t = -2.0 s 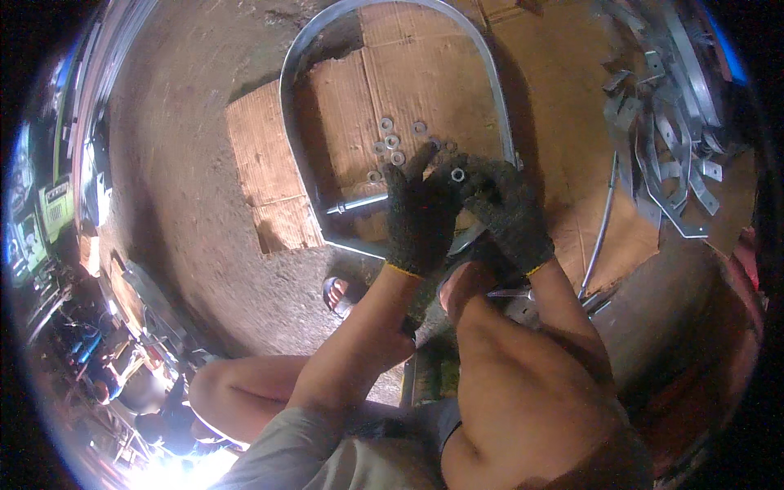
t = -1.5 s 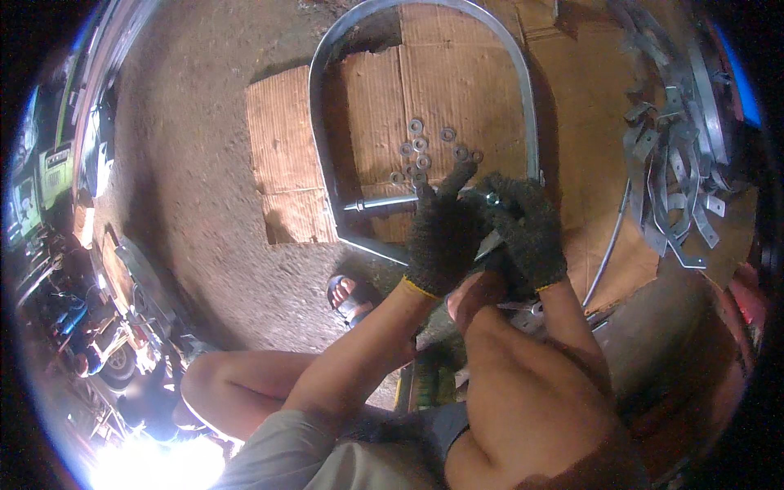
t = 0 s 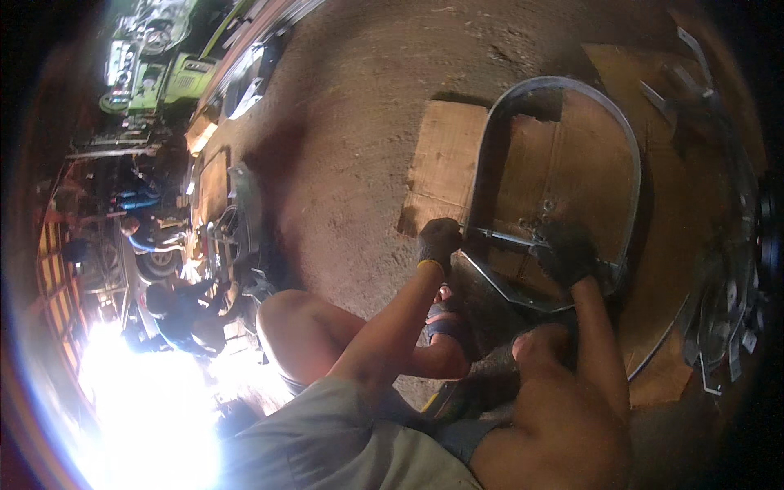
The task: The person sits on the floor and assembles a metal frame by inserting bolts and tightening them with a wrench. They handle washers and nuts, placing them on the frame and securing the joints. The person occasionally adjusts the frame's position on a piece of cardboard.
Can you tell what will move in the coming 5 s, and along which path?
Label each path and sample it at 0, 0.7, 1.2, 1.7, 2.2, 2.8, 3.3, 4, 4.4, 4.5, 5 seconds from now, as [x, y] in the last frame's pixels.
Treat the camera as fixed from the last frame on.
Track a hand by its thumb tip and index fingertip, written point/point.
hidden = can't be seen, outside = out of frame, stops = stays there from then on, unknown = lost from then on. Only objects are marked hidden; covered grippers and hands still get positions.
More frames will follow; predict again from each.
left hand: [459, 234]/[455, 230] [454, 229]/[456, 226] [455, 223]/[458, 217] [457, 226]/[459, 218] [455, 219]/[455, 217] [451, 228]/[450, 231] [452, 234]/[448, 236] [456, 230]/[452, 234] [451, 228]/[451, 232] [455, 223]/[454, 229] [458, 217]/[459, 225]

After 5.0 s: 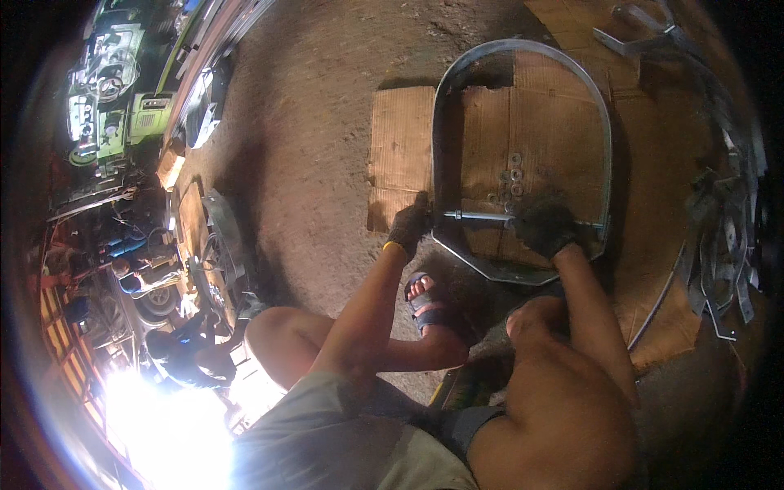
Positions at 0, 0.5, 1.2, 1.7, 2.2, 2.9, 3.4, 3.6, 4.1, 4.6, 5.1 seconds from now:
left hand: [423, 204]/[426, 211] [424, 221]/[425, 207] [423, 220]/[425, 220] [423, 221]/[425, 224] [423, 212]/[429, 219] [424, 227]/[427, 223] [431, 223]/[432, 221] [425, 222]/[428, 220] [439, 217]/[436, 215] [436, 217]/[437, 220] [434, 225]/[437, 220]

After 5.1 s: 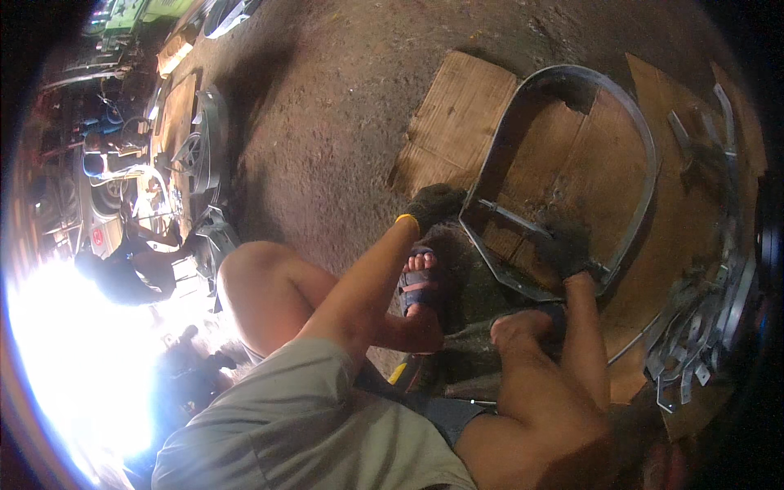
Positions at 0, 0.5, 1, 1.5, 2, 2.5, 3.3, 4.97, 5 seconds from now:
right hand: [531, 230]/[542, 221] [488, 213]/[494, 197] [496, 206]/[499, 191] [497, 203]/[501, 184] [492, 202]/[507, 182] [492, 197]/[512, 172] [475, 212]/[490, 190] [575, 224]/[577, 216] [592, 234]/[595, 227]

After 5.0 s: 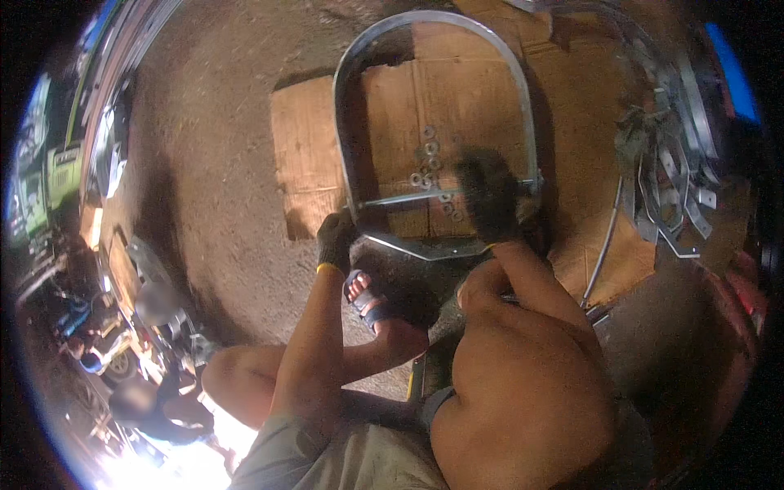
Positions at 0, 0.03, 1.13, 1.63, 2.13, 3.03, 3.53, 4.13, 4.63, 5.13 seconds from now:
left hand: [350, 223]/[350, 219] [349, 222]/[348, 219] [502, 188]/[500, 183] [495, 189]/[501, 178] [493, 188]/[491, 175] [467, 195]/[462, 186] stops
right hand: [454, 169]/[455, 158] [480, 165]/[480, 155] [529, 179]/[529, 178] [530, 178]/[527, 181] [531, 177]/[537, 170] [510, 186]/[543, 158] stops

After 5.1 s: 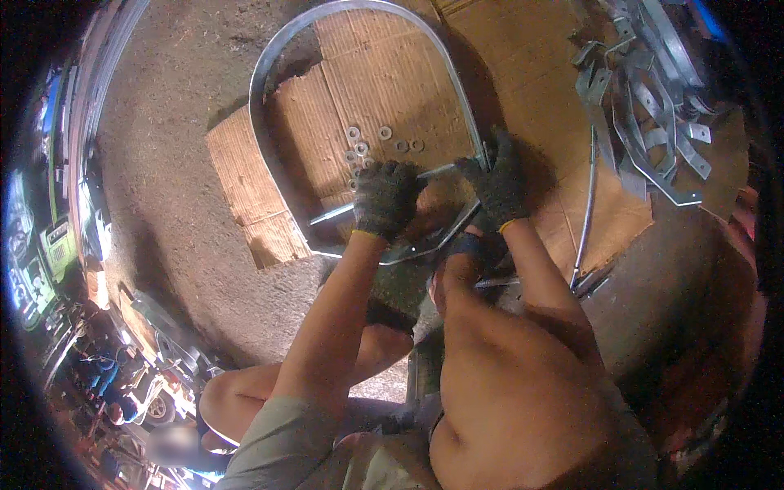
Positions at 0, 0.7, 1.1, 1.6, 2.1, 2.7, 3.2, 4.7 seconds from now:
left hand: [419, 185]/[409, 177] [418, 182]/[410, 175] [422, 184]/[413, 174] [421, 181]/[410, 174] [456, 180]/[449, 164] [485, 162]/[470, 157] [404, 188]/[388, 173] [327, 231]/[322, 222]
right hand: [468, 161]/[495, 131] [474, 155]/[496, 123] [475, 160]/[495, 129] [473, 156]/[494, 129] [506, 157]/[509, 142] [498, 154]/[500, 151] [507, 138]/[513, 131] [320, 217]/[321, 207]

